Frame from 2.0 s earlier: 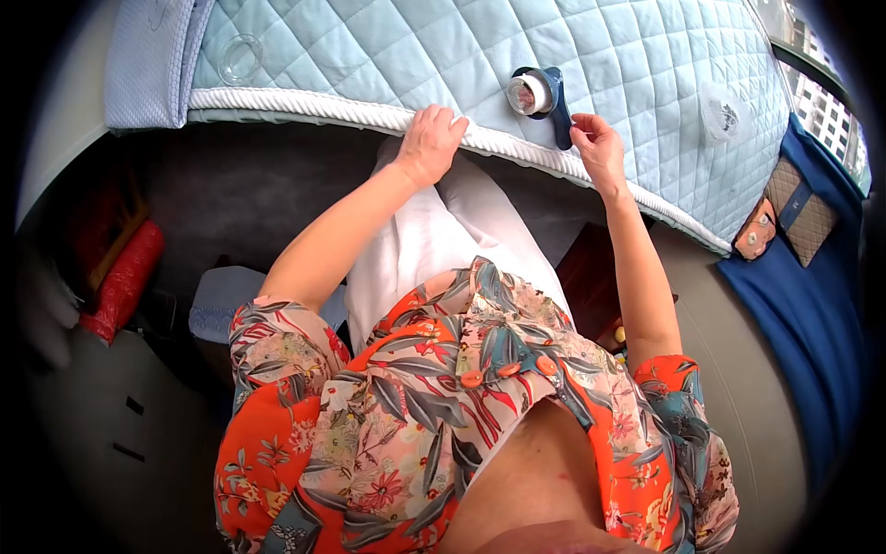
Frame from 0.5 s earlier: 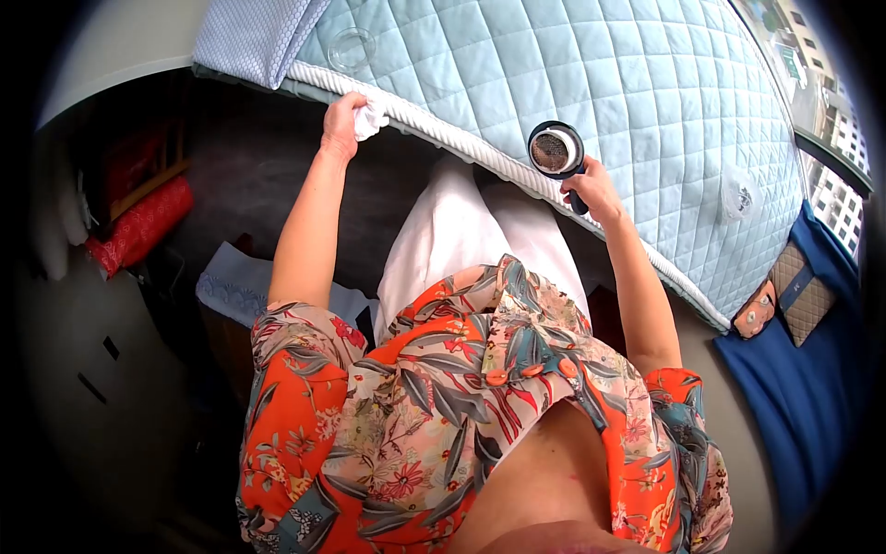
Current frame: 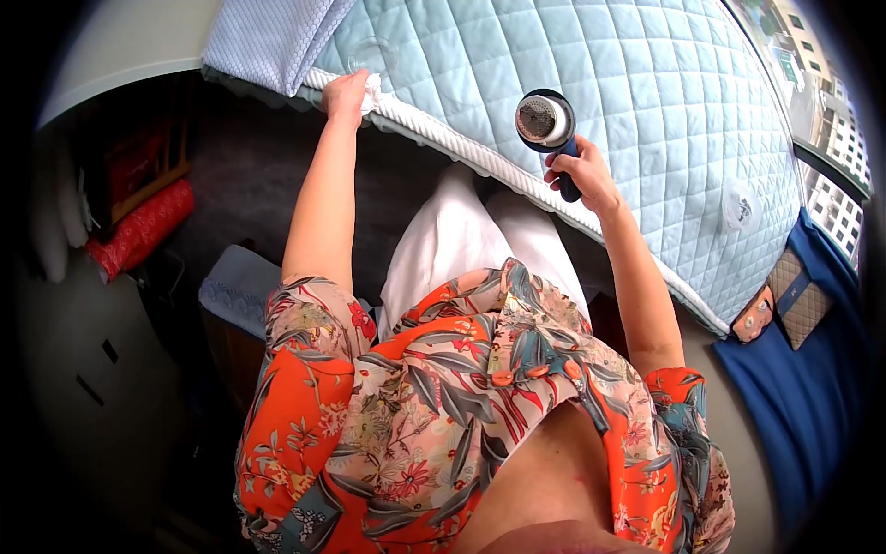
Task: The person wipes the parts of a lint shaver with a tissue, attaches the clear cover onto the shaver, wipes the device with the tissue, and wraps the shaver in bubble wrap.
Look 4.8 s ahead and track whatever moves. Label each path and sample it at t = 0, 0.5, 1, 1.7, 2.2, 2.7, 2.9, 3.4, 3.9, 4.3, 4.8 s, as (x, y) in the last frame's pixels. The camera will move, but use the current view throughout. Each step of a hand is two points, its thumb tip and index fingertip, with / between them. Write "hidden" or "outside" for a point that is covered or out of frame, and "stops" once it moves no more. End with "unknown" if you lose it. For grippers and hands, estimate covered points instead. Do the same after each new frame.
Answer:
dark blue lint shaver: (550, 126) (568, 110) (582, 121) (581, 126) (586, 121) (581, 123) (581, 124) (595, 139) (607, 166) stops
clear plastic shaver cover: (367, 60) (503, 96) (553, 123) (568, 125) (567, 120) (567, 121) (567, 124) (582, 138) (595, 170) stops
crumpled white tissue: (371, 94) (463, 123) (498, 169) (512, 170) (523, 175) (521, 169) (521, 174) (532, 193) (539, 220) stops
left hand: (365, 70)/(365, 77) (475, 93)/(472, 97) (523, 133)/(524, 129) (550, 157)/(527, 81) (561, 160)/(546, 75) (571, 151)/(536, 86) (571, 155)/(534, 92) (580, 182)/(558, 97) (591, 213)/(581, 129) (597, 200)/(588, 155) (603, 210)/(590, 166)
right hand: (553, 162)/(551, 151) (572, 147)/(574, 131) (593, 155)/(605, 134) (583, 164)/(588, 143) (588, 161)/(593, 138) (586, 163)/(590, 143) (584, 164)/(590, 143) (592, 168)/(604, 144) (594, 191)/(596, 170) stops

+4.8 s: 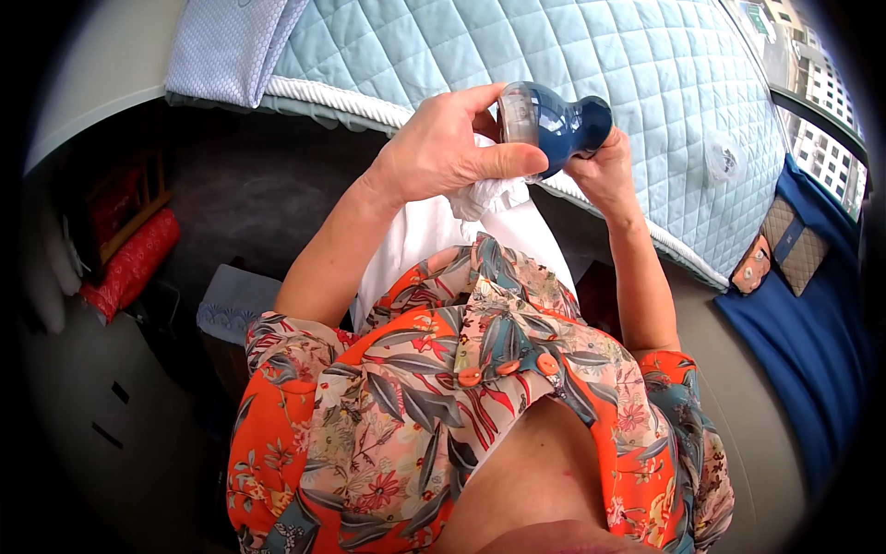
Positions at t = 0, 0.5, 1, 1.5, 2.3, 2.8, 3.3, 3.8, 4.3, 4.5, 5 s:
dark blue lint shaver: (561, 129) (558, 114) (554, 119) (555, 120) (545, 111) (536, 123) (548, 129) (550, 129) (547, 120) (546, 126) (543, 127)
clear plastic shaver cover: (518, 120) (521, 106) (522, 114) (522, 111) (513, 104) (495, 110) (507, 119) (510, 121) (508, 110) stops
crumpled white tissue: (485, 195) (484, 178) (489, 185) (487, 178) (484, 175) (459, 181) (461, 191) (462, 192) (460, 188) (463, 190) (467, 184)
left hand: (547, 168)/(533, 122) (537, 151)/(518, 87) (545, 159)/(532, 99) (544, 150)/(534, 95) (528, 154)/(507, 79) (510, 163)/(504, 76) (505, 179)/(507, 76) (504, 182)/(507, 77) (510, 174)/(501, 74) (514, 177)/(507, 77) (516, 172)/(513, 76)
right hand: (551, 152)/(554, 126) (547, 141)/(545, 123) (546, 145)/(543, 127) (548, 145)/(548, 124) (539, 142)/(537, 131) (578, 129)/(546, 149) (594, 130)/(553, 148) (595, 129)/(556, 154) (590, 123)/(553, 145) (590, 128)/(554, 152) (593, 130)/(552, 153)

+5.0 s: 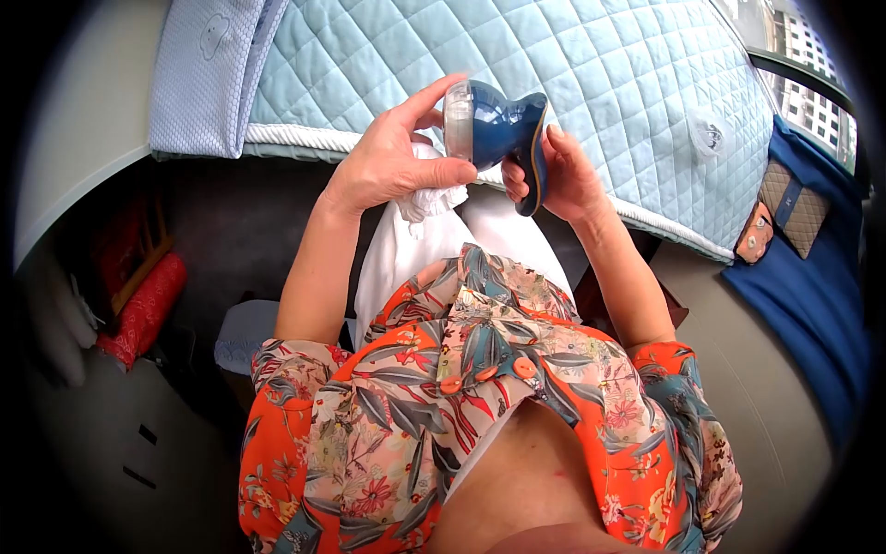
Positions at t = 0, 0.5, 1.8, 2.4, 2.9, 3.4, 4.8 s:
dark blue lint shaver: (501, 129) (595, 148) (584, 92) (578, 115) (569, 128) (566, 133) (624, 150)
clear plastic shaver cover: (458, 122) (579, 131) (561, 94) hidden hidden hidden hidden
crumpled white tissue: (431, 198) (460, 185) (535, 172) (553, 193) (556, 178) (413, 143) (436, 159)
bubble wrap pouch: (709, 133) (709, 133) (569, 119) (570, 126) (574, 125) (578, 140) (630, 151)
left hand: (474, 178)/(463, 84) (493, 159)/(494, 124) (550, 128)/(544, 136) (563, 156)/(552, 158) (559, 138)/(553, 146) (408, 113)/(409, 121) (424, 164)/(424, 162)
right hand: (553, 123)/(515, 153) (597, 175)/(590, 173) (596, 98)/(601, 115) (595, 116)/(590, 130) (578, 146)/(592, 151) (575, 142)/(574, 132) (630, 152)/(634, 155)

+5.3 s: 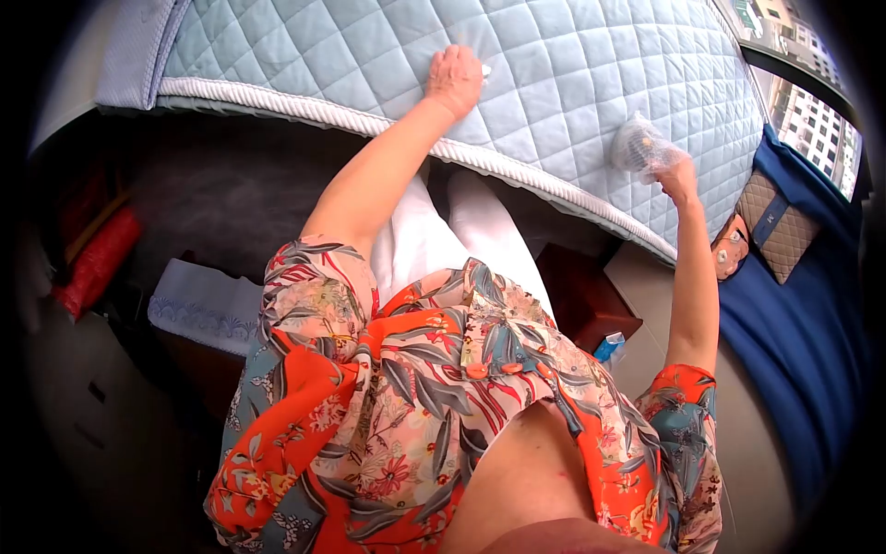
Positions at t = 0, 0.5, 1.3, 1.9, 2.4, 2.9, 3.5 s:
dark blue lint shaver: (647, 150) (631, 146) (617, 139) (616, 136) (624, 139) (509, 122) hidden
crumpled white tissue: (485, 71) (406, 154) (374, 193) (385, 193) (392, 190) (496, 178) (417, 181)
bubble wrap pouch: (645, 148) (630, 145) (614, 139) (618, 135) (624, 137) (508, 112) (341, 147)
left hand: (474, 74)/(471, 74) (403, 149)/(395, 140) (364, 181)/(373, 188) (374, 163)/(379, 181) (388, 166)/(390, 159) (512, 164)/(487, 113) (410, 161)/(355, 150)
right hand: (650, 156)/(652, 156) (638, 151)/(641, 153) (636, 144)/(650, 123) (632, 115)/(662, 100) (642, 125)/(647, 131) (520, 94)/(534, 97) (360, 155)/(356, 135)

